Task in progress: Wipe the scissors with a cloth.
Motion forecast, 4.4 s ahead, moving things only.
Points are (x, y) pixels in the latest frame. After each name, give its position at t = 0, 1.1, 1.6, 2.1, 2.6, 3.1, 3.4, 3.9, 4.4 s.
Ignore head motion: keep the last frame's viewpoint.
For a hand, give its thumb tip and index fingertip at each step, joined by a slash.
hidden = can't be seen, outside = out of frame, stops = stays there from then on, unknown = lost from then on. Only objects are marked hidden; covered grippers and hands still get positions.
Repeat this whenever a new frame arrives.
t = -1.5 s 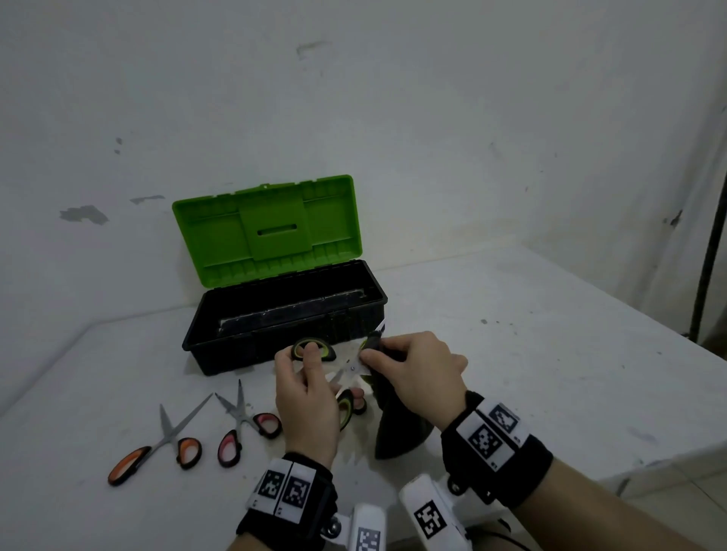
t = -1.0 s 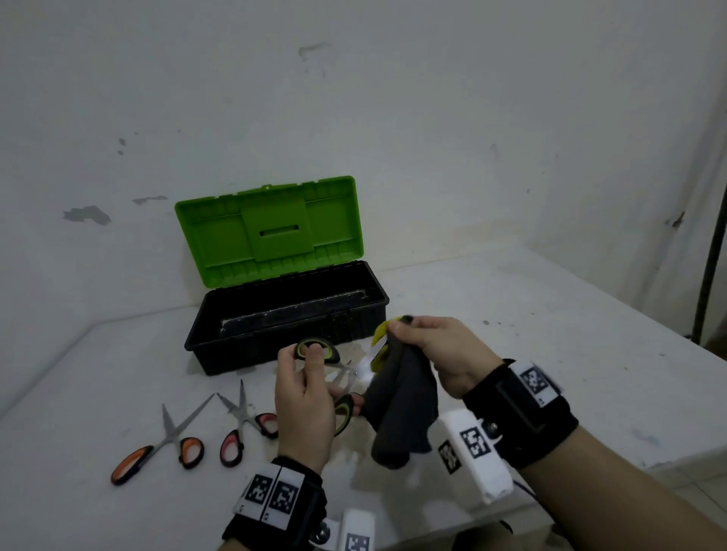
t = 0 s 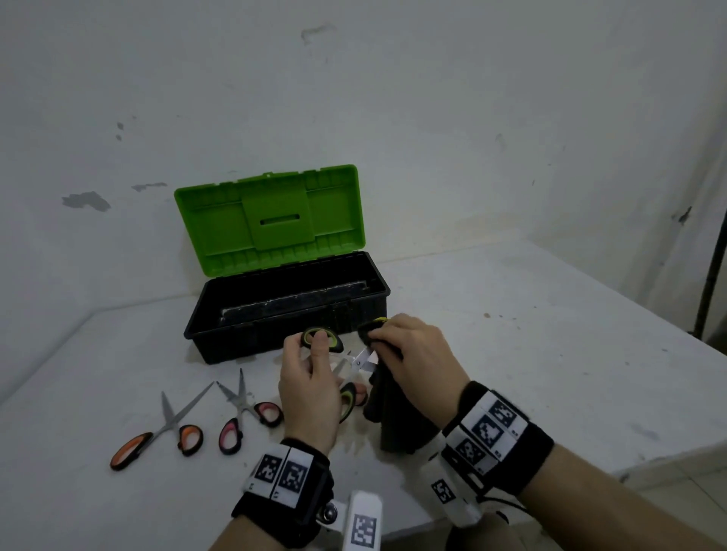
dark gray and yellow cloth: (396, 400) (408, 387) (380, 439) (382, 427) (393, 397) (390, 441) (388, 416) (387, 432) (385, 428)
right hand: (376, 344)/(369, 339) (400, 325)/(394, 322) (354, 374)/(342, 376) (352, 356)/(355, 357) (374, 333)/(369, 331) (350, 382)/(342, 385) (376, 351)/(371, 358) (367, 366)/(365, 373) (356, 361)/(358, 367)

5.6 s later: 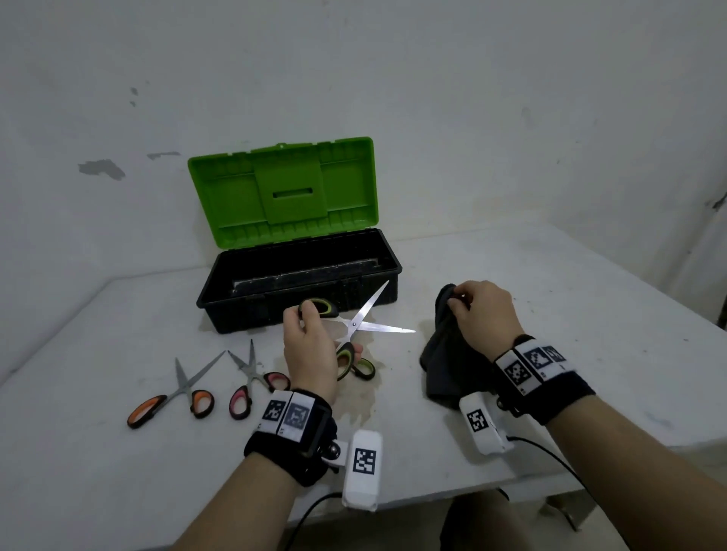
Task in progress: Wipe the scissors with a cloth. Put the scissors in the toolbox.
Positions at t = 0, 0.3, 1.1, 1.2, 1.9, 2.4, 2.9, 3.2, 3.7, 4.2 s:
green-handled scissors: (352, 326) (360, 307) (378, 288) (376, 289) (378, 274) (345, 241) (337, 258) hidden hidden hidden
dark gray and yellow cloth: (450, 356) (445, 363) (438, 374) stops
left hand: (308, 301)/(324, 312) (314, 293)/(331, 297) (359, 313)/(361, 314) (363, 316)/(362, 317) (365, 299)/(366, 306) (297, 262)/(300, 267) (204, 285)/(206, 303) (206, 289)/(212, 293) (207, 282)/(206, 287) (313, 350)/(305, 362)
right hand: (454, 299)/(455, 296) (433, 312)/(435, 324) (393, 301)/(389, 307) (389, 303)/(385, 308) (372, 292)/(387, 302) (344, 250)/(367, 264) (333, 265)/(349, 263) (336, 276)/(349, 276) (346, 256)/(358, 253) (389, 317)/(398, 321)

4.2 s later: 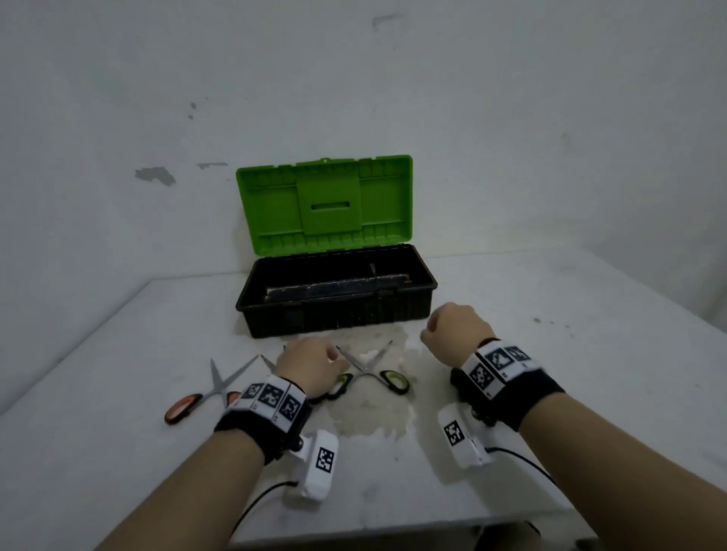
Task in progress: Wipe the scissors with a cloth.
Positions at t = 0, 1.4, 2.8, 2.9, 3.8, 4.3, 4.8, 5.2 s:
green-handled scissors: (367, 373) (401, 351) (409, 353) (408, 352) (405, 334) (399, 329) (408, 319) (388, 316)
dark gray and yellow cloth: (471, 398) (455, 407) (448, 386) (446, 383) (430, 375) (421, 372) (429, 365) (454, 358)
left hand: (348, 359)/(339, 371) (417, 353)/(395, 366) (430, 373)/(393, 371) (428, 370)/(393, 369) (389, 315)/(376, 333) (375, 312)/(361, 322) (392, 302)/(372, 306) (366, 294)/(351, 305)
right hand: (426, 331)/(434, 336) (426, 366)/(437, 365) (433, 332)/(422, 347) (434, 346)/(420, 346) (421, 332)/(420, 344) (414, 328)/(410, 337) (434, 315)/(420, 319) (456, 315)/(441, 318)

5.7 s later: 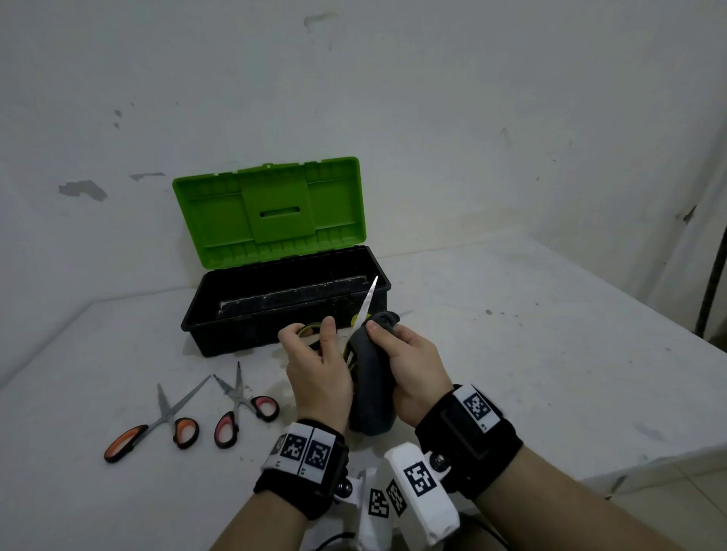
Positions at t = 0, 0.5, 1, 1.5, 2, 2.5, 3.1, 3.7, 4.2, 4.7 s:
green-handled scissors: (353, 327) (334, 326) (354, 324) (362, 321) (349, 318) (356, 326) (334, 346) (329, 342) (328, 360) (329, 359)
dark gray and yellow cloth: (373, 376) (400, 357) (372, 374) (397, 348) (371, 364) (378, 373) (407, 354) (397, 374) (391, 395) (390, 390)
left hand: (326, 318)/(311, 326) (302, 312)/(289, 324) (322, 312)/(313, 320) (330, 305)/(318, 314) (314, 303)/(304, 312) (328, 312)/(315, 318) (300, 319)/(301, 323) (295, 318)/(296, 319) (293, 326)/(296, 329) (299, 324)/(308, 322)
right hand: (370, 324)/(363, 333) (401, 314)/(391, 320) (367, 322)/(361, 331) (410, 301)/(401, 303) (374, 315)/(364, 318) (377, 317)/(369, 319) (398, 310)/(394, 316) (385, 330)/(385, 335) (375, 353)/(378, 362) (373, 344)/(363, 336)

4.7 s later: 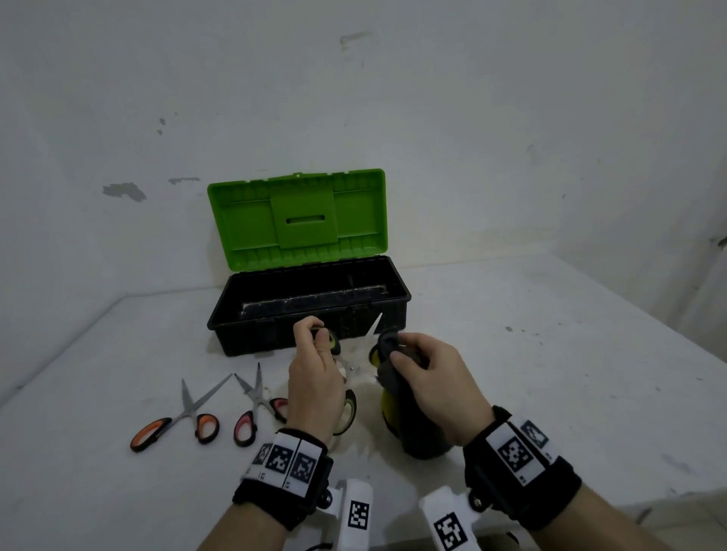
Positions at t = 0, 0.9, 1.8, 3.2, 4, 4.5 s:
green-handled scissors: (350, 366) (354, 353) (371, 355) (365, 355) (366, 344) (353, 360)
dark gray and yellow cloth: (409, 400) (393, 407) (427, 368) (445, 357) (407, 394) (447, 345)
left hand: (323, 329)/(331, 328) (341, 331)/(345, 320) (353, 315)/(357, 310) (345, 312)/(348, 309) (356, 318)/(353, 301) (335, 318)/(339, 318)
right hand: (394, 354)/(385, 345) (371, 361)/(369, 371) (434, 305)/(422, 321) (450, 295)/(436, 306) (385, 343)/(381, 353) (466, 291)/(453, 301)

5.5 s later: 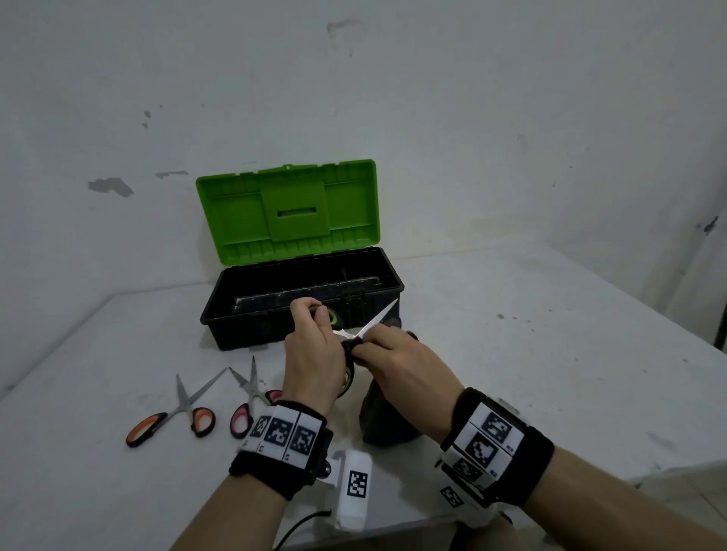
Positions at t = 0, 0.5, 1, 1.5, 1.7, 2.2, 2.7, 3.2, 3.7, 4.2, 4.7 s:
green-handled scissors: (351, 339) (358, 350) (357, 343) (354, 344) (354, 338) (359, 347) (355, 340) (355, 346) (356, 353) (353, 351) (340, 332)
dark gray and yellow cloth: (387, 401) (396, 392) (401, 398) (394, 400) (395, 396) (400, 390) (393, 412) (399, 415) (406, 384) (406, 380) (402, 396)
left hand: (323, 305)/(328, 308) (332, 308)/(337, 312) (329, 307)/(333, 310) (331, 308)/(337, 310) (327, 303)/(334, 307) (329, 311)/(337, 316) (329, 308)/(339, 313) (319, 312)/(329, 316) (323, 317)/(331, 321) (318, 318)/(327, 322) (296, 302)/(303, 304)
right hand: (369, 364)/(356, 356) (387, 338)/(385, 333) (381, 340)/(380, 333) (372, 336)/(371, 323) (367, 346)/(369, 327) (384, 327)/(382, 327) (364, 363)/(354, 359) (377, 373)/(368, 369) (401, 329)/(396, 327) (403, 323)/(399, 317) (401, 341)/(396, 339)

